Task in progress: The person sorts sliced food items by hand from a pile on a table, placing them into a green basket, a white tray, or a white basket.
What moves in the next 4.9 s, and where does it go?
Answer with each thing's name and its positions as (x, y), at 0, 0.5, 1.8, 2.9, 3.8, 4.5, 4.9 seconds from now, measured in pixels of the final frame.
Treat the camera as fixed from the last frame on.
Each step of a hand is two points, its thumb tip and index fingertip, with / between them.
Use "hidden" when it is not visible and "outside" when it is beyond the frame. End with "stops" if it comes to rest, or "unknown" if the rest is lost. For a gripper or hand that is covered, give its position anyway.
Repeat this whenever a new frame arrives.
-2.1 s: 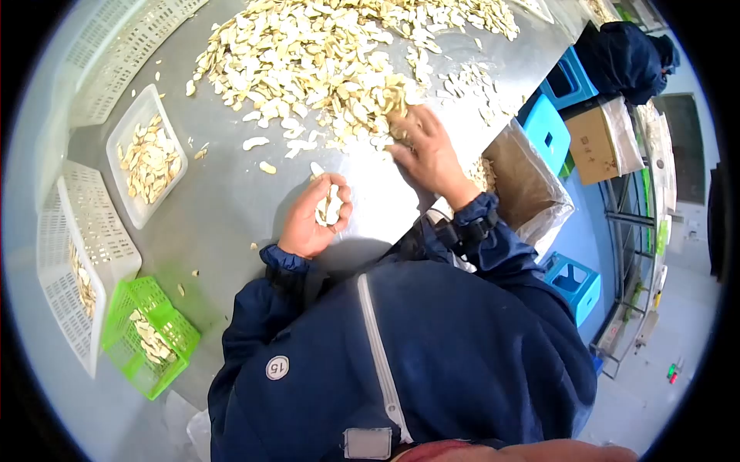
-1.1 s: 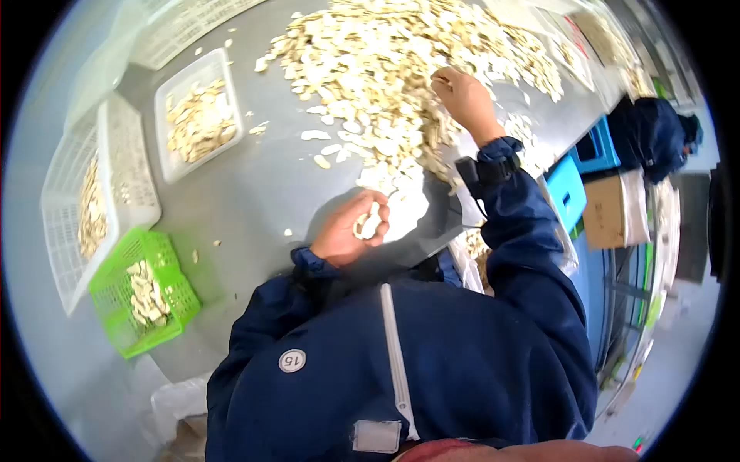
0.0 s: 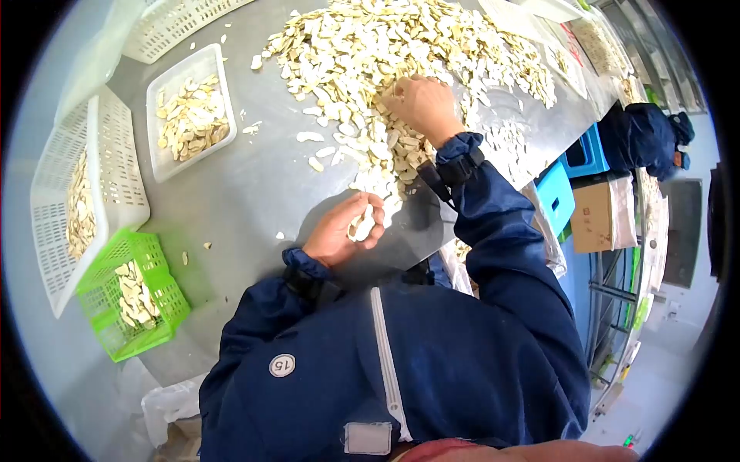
left hand: (363, 196)/(379, 204) (363, 196)/(378, 204) (363, 198)/(377, 203) (348, 185)/(375, 194) (350, 192)/(369, 199) (353, 195)/(370, 198) (354, 198)/(371, 205)
right hand: (388, 97)/(401, 93) (372, 98)/(379, 93) (405, 172)/(403, 164) (381, 181)/(383, 179) (326, 151)/(330, 142) (313, 165)/(319, 156) (259, 123)/(250, 102)

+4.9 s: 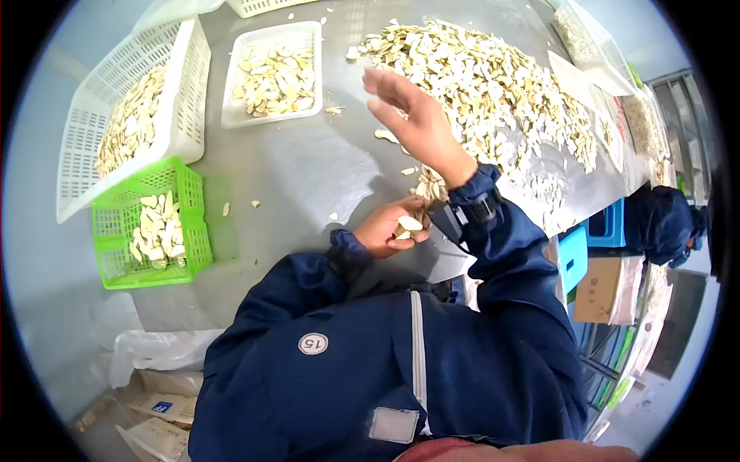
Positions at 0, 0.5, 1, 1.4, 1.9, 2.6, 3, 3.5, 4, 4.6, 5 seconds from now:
left hand: (416, 201)/(429, 212) (429, 207)/(436, 216) (423, 200)/(438, 204) (424, 199)/(440, 206) (425, 194)/(441, 207) (426, 199)/(436, 214) stops
right hand: (372, 103)/(365, 83) (475, 238)/(479, 221) (504, 180)/(507, 171) (496, 173)/(498, 168) (484, 201)/(490, 197) (465, 212)/(463, 199) (466, 197)/(470, 188) (489, 200)/(491, 194) (472, 199)/(474, 195) (428, 125)/(424, 96) (464, 250)/(462, 244)

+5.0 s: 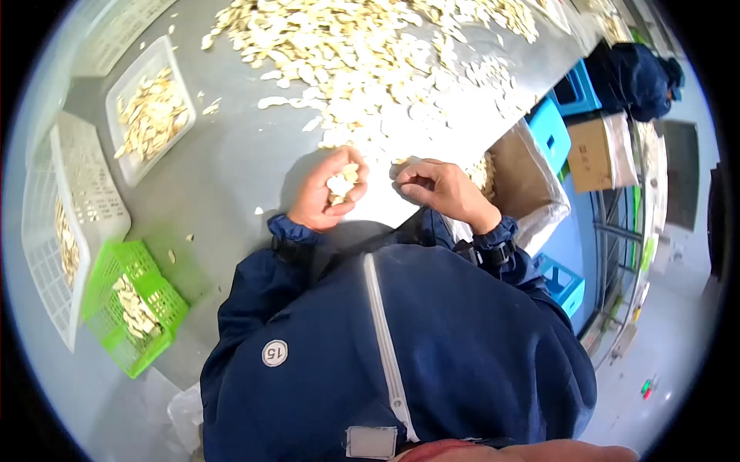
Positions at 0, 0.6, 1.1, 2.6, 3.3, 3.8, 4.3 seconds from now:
right hand: (409, 184)/(404, 177) (412, 141)/(409, 132) (402, 112)/(407, 109) (451, 136)/(449, 124) (450, 99)/(446, 83) (432, 78)/(429, 68) (421, 96)/(420, 87)

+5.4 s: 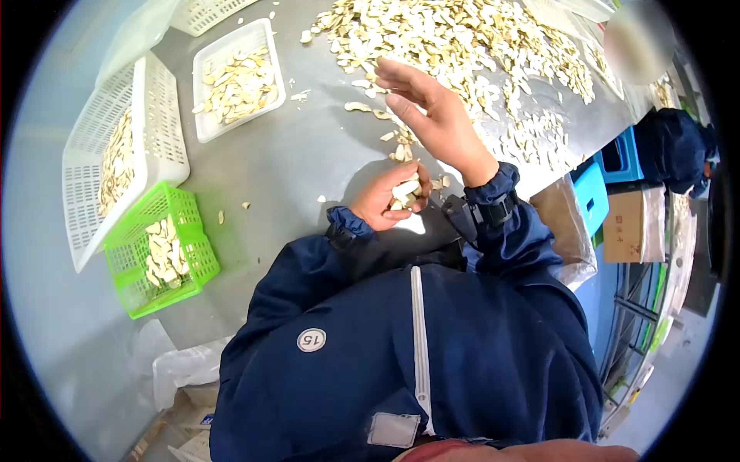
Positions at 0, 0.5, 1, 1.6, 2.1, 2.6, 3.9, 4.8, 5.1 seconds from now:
pale dried slice: hidden hidden (468, 151) (451, 151) hidden hidden hidden hidden hidden
right hand: (384, 102)/(376, 76) (487, 154)/(484, 141) (477, 157)/(474, 147) (457, 158)/(450, 149) (505, 167)/(507, 156) (513, 162)/(509, 142) (509, 155)/(515, 146) (493, 106)/(496, 89) (483, 136)/(481, 117)

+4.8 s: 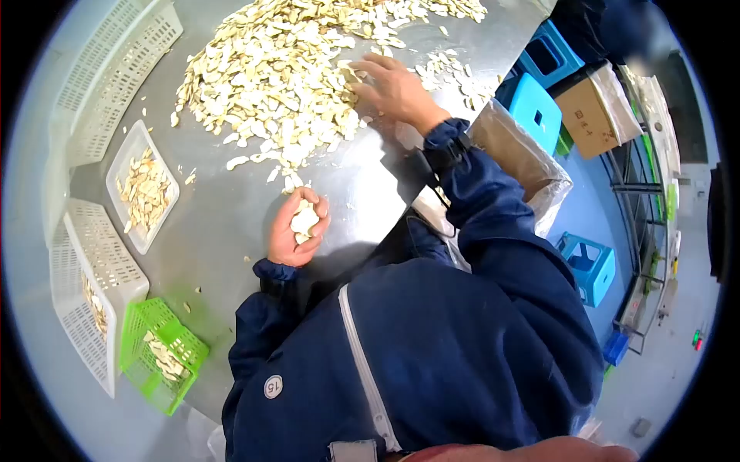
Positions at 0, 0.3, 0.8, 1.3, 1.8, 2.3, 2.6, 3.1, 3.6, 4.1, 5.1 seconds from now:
right hand: (356, 88)/(352, 68) (359, 124)/(348, 106) (383, 51)/(388, 47) (396, 89)/(391, 71) (370, 177)/(367, 173) (404, 118)/(402, 102) (409, 116)/(411, 101) (425, 122)/(415, 114) (383, 119)/(389, 118) (388, 89)/(385, 82) (388, 83)/(391, 79)

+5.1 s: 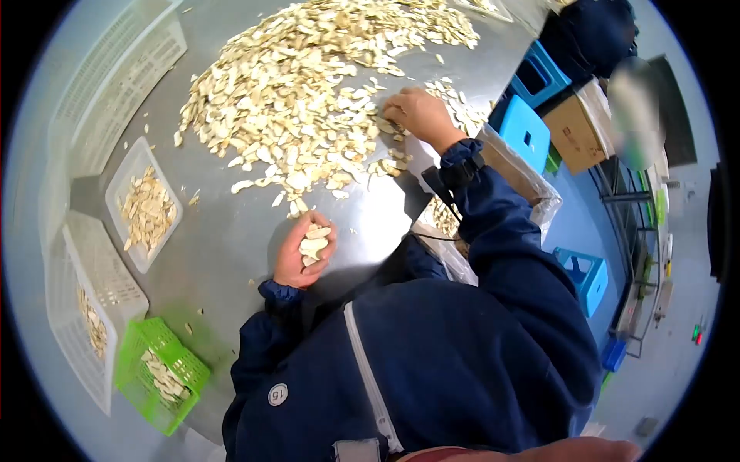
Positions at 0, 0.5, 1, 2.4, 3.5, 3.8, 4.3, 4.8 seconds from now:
right hand: (389, 111)/(391, 108) (377, 112)/(380, 105) (344, 108)/(346, 113) (405, 131)/(399, 115) (376, 160)/(374, 156) (367, 160)/(368, 152) (405, 152)/(399, 141) (381, 177)/(373, 166)

